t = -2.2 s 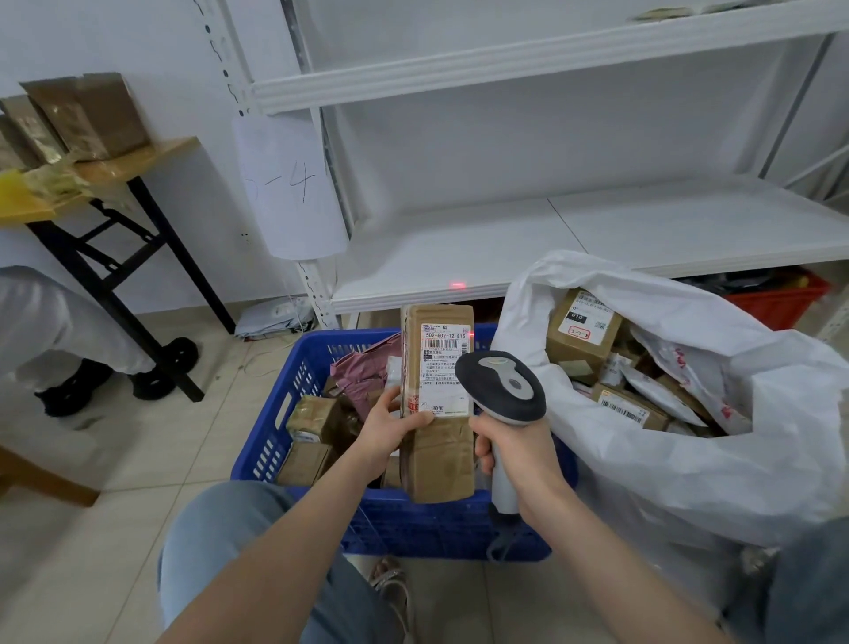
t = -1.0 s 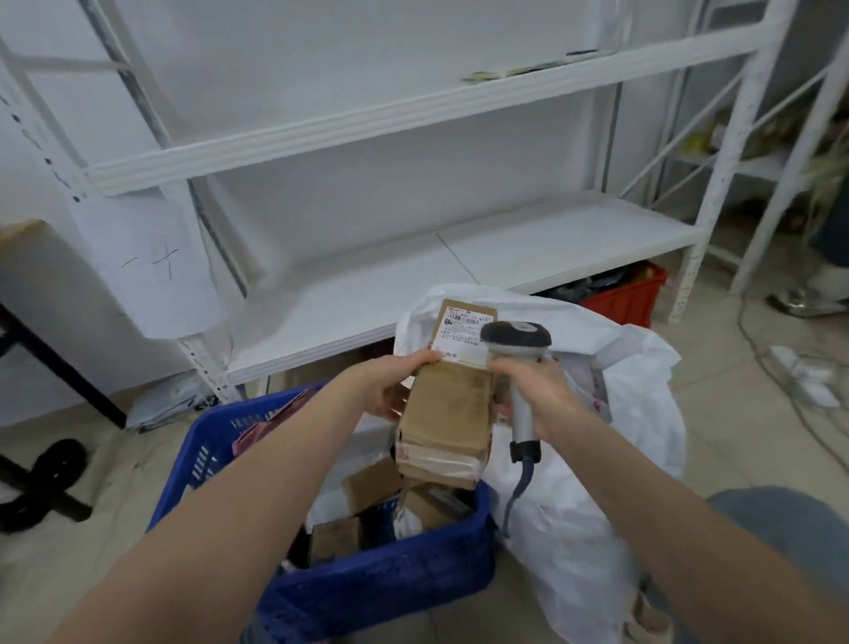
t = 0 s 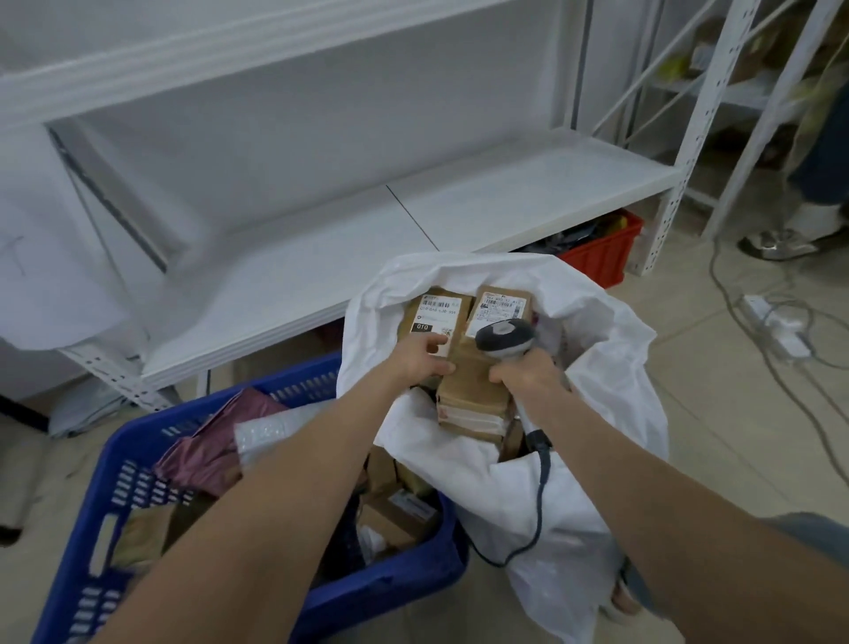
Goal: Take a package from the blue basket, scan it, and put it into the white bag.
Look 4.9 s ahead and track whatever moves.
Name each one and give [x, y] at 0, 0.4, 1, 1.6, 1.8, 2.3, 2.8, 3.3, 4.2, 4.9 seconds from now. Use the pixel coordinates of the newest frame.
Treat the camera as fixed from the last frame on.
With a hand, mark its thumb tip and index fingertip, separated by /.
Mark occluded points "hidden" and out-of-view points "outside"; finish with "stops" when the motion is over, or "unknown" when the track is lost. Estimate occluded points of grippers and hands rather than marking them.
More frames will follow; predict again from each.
handheld barcode scanner: [509, 351] [392, 393] [309, 445] [303, 432] [266, 439] [291, 413] [324, 418] [300, 471] [289, 576] [294, 567]
white bubble mailer: [279, 434] [279, 434] [278, 453] [241, 448] [231, 437] [233, 425] [222, 468] [157, 428] [164, 451] [166, 452]
left hand: [453, 371]/[443, 339] [308, 422]/[302, 399] [256, 460]/[224, 449] [206, 428]/[204, 429] [187, 415]/[186, 429] [169, 416]/[193, 403] [137, 513]/[142, 498] [116, 514]/[110, 499] [181, 520]/[177, 509] [183, 516]/[182, 502]
right hand: [492, 375]/[505, 370] [369, 407]/[376, 413] [290, 458]/[290, 462] [273, 444]/[284, 439] [215, 469]/[255, 439] [269, 447]/[272, 445] [287, 448]/[293, 431] [261, 502]/[274, 485] [265, 617]/[258, 639] [271, 608]/[264, 638]

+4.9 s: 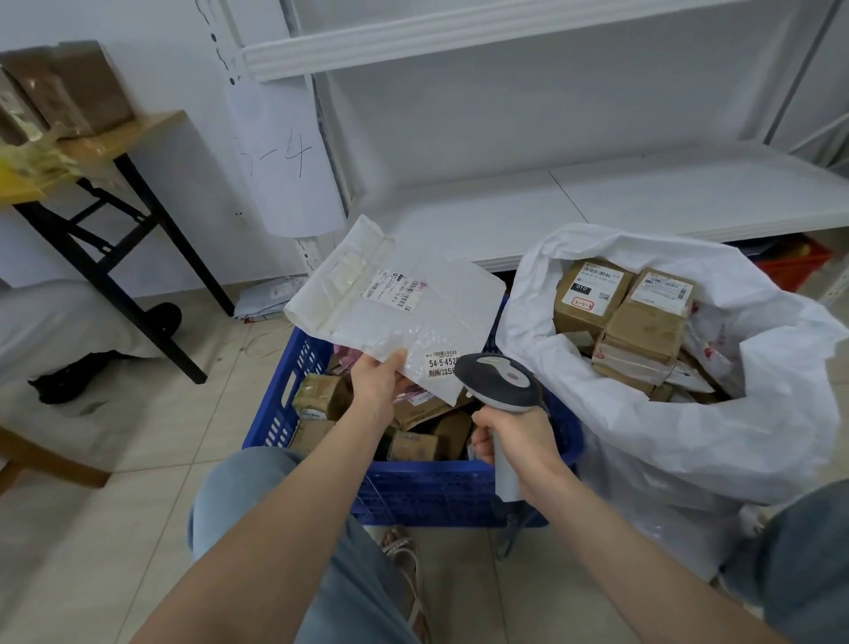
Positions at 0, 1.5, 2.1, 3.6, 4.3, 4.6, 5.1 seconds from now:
handheld barcode scanner: [500, 398] [809, 339] outside [797, 317] [690, 345] [657, 333] [606, 330]
white bubble mailer: [398, 309] [650, 309] [690, 307] [735, 366] stops
large white woven bag: [663, 378] [663, 378] [629, 379] [684, 382] [672, 401] [622, 389] [664, 394]
left hand: [403, 355]/[399, 348] [656, 385]/[717, 340] [748, 358]/[754, 360] [702, 381]/[704, 340] [600, 370]/[576, 381] [514, 366]/[506, 363] [496, 365]/[488, 370]
right hand: [474, 423]/[476, 433] [765, 339]/[771, 341] outside [772, 319]/[785, 313] [665, 353]/[669, 349] [635, 337]/[639, 347] [585, 344]/[583, 346]

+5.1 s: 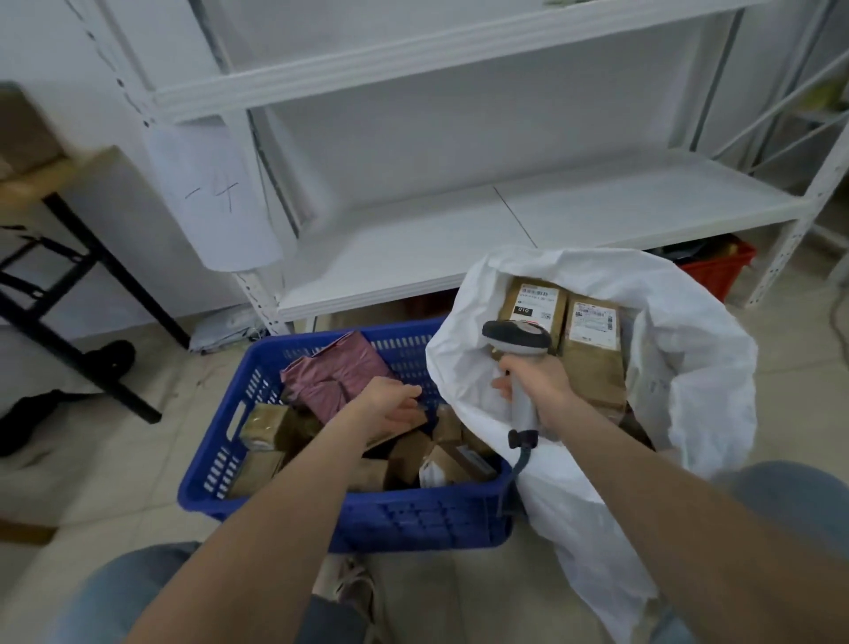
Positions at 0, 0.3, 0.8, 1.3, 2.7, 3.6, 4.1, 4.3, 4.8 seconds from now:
handheld barcode scanner: [519, 355] [412, 370] [377, 376] [400, 376] [398, 350] [464, 346] [488, 352] [467, 376] [449, 421]
pink plastic mailer: [334, 376] [334, 376] [337, 375] [371, 427] [334, 338] [386, 350] [391, 346] [373, 323] [376, 324]
left hand: [422, 394]/[418, 399] [354, 413]/[349, 413] [318, 372]/[290, 339] [348, 451]/[354, 448] [320, 390]/[321, 376] [300, 366]/[287, 349] [313, 383]/[310, 368] [307, 380]/[303, 363] [309, 385]/[302, 370]
right hand: [500, 370]/[500, 371] [394, 386]/[398, 390] [363, 388]/[359, 392] [384, 384]/[381, 387] [363, 360]/[371, 353] [429, 375]/[439, 351] [455, 376]/[472, 352] [438, 396]/[445, 395] [427, 449]/[422, 466]

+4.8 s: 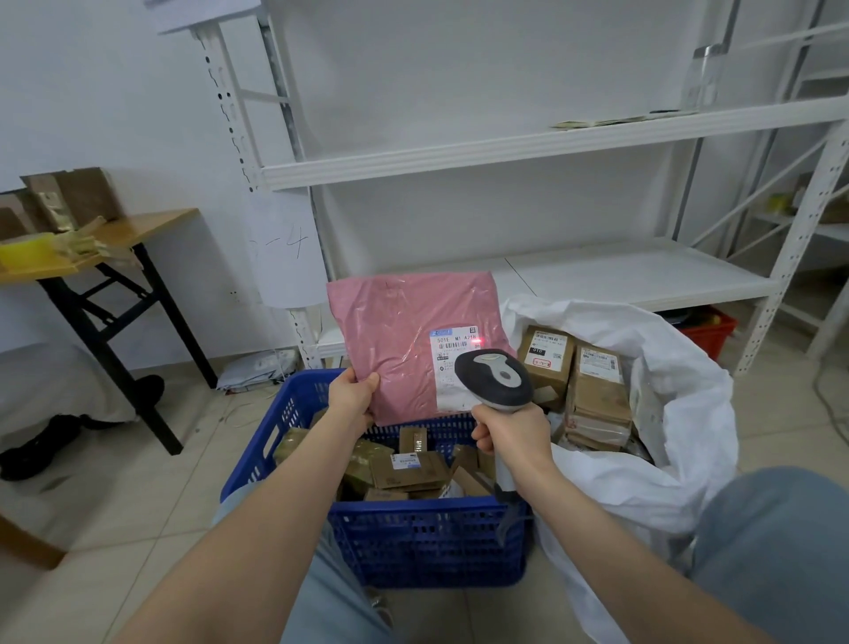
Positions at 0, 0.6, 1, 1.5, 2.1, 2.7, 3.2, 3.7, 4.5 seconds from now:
handheld barcode scanner: [495, 393] [501, 391] [523, 377] [606, 338] [564, 364] [530, 391] [485, 373] [385, 411] [390, 415]
pink plastic mailer: [421, 345] [427, 342] [443, 335] [568, 360] [584, 395] [572, 416] stops
box wrapped in yellowish tape: [292, 445] [292, 445] [292, 445] [292, 445] [292, 445] [292, 445] [292, 445] [292, 445] [334, 438]
large white woven bag: [624, 438] [624, 438] [624, 438] [624, 438] [595, 466] [590, 462] [607, 454] stops
left hand: [376, 377]/[366, 369] [383, 373]/[372, 364] [404, 358]/[395, 352] [527, 345]/[522, 350] [482, 381]/[470, 387] [459, 376]/[460, 373] [415, 404]/[412, 398] [330, 444]/[311, 439] [333, 430]/[305, 410]
right hand: [477, 416]/[474, 426] [485, 412]/[482, 419] [502, 397]/[500, 401] [588, 351]/[595, 355] [553, 383]/[559, 386] [521, 411]/[527, 410] [474, 388]/[474, 392] [375, 423]/[374, 427] [375, 421]/[377, 424]

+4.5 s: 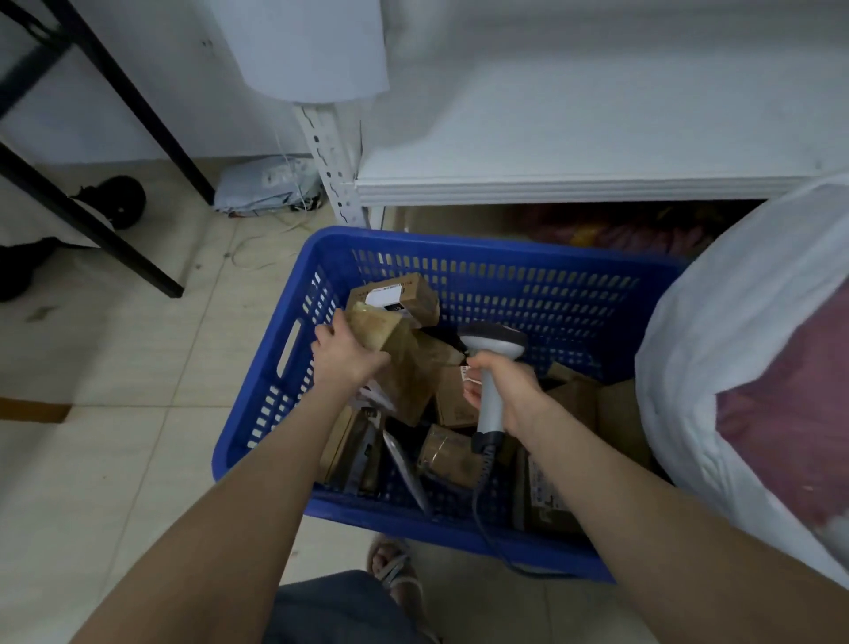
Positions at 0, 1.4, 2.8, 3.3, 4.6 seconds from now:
handheld barcode scanner: [492, 357] outside outside outside outside
box wrapped in yellowish tape: [387, 361] [738, 272] [598, 378] outside outside
large white woven bag: [749, 392] [749, 392] [749, 392] [749, 392] [732, 406]
left hand: [387, 355]/[340, 310] [704, 335]/[669, 320] [604, 465]/[543, 398] outside outside
right hand: [466, 365]/[467, 369] outside outside outside outside

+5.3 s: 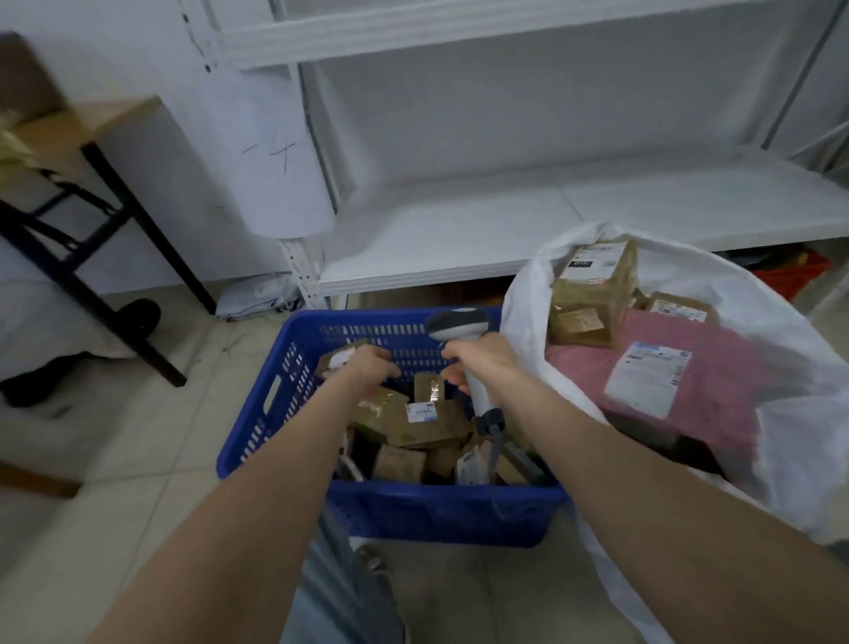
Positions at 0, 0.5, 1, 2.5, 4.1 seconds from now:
handheld barcode scanner: [462, 337] [448, 385] [454, 383] [486, 374] outside
flat brown cardboard box: [427, 421] [413, 421] [417, 411] [427, 322] [719, 406]
large white woven bag: [677, 398] [677, 398] [677, 398] [677, 398] [577, 399]
left hand: [399, 373]/[397, 361] [393, 414]/[382, 414] [395, 402]/[385, 412] [369, 355]/[359, 340] [776, 354]/[751, 347]
right hand: [443, 352]/[450, 359] [431, 392]/[433, 397] [438, 389]/[438, 393] [457, 394]/[454, 408] outside

